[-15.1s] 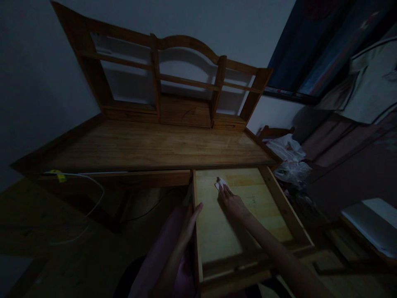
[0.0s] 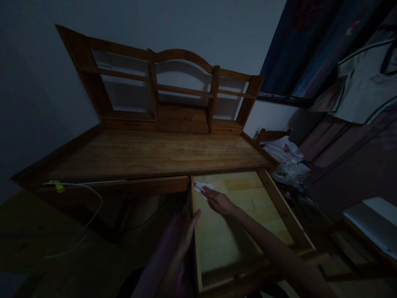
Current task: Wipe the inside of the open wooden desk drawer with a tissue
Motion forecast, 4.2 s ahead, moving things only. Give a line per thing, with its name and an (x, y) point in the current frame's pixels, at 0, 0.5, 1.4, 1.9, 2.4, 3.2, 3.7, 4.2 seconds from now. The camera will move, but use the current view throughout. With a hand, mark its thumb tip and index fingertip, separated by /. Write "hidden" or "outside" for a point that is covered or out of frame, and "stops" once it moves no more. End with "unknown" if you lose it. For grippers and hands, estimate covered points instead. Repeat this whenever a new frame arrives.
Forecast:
white tissue: (202, 189) (203, 192) (254, 197) (201, 205) (226, 198) (261, 198) (248, 200) (218, 204)
right hand: (209, 201)/(200, 191) (211, 199)/(207, 196) (250, 199)/(251, 200) (203, 206)/(200, 203) (229, 201)/(227, 195) (261, 200)/(263, 199) (250, 202)/(251, 200) (221, 205)/(220, 201)

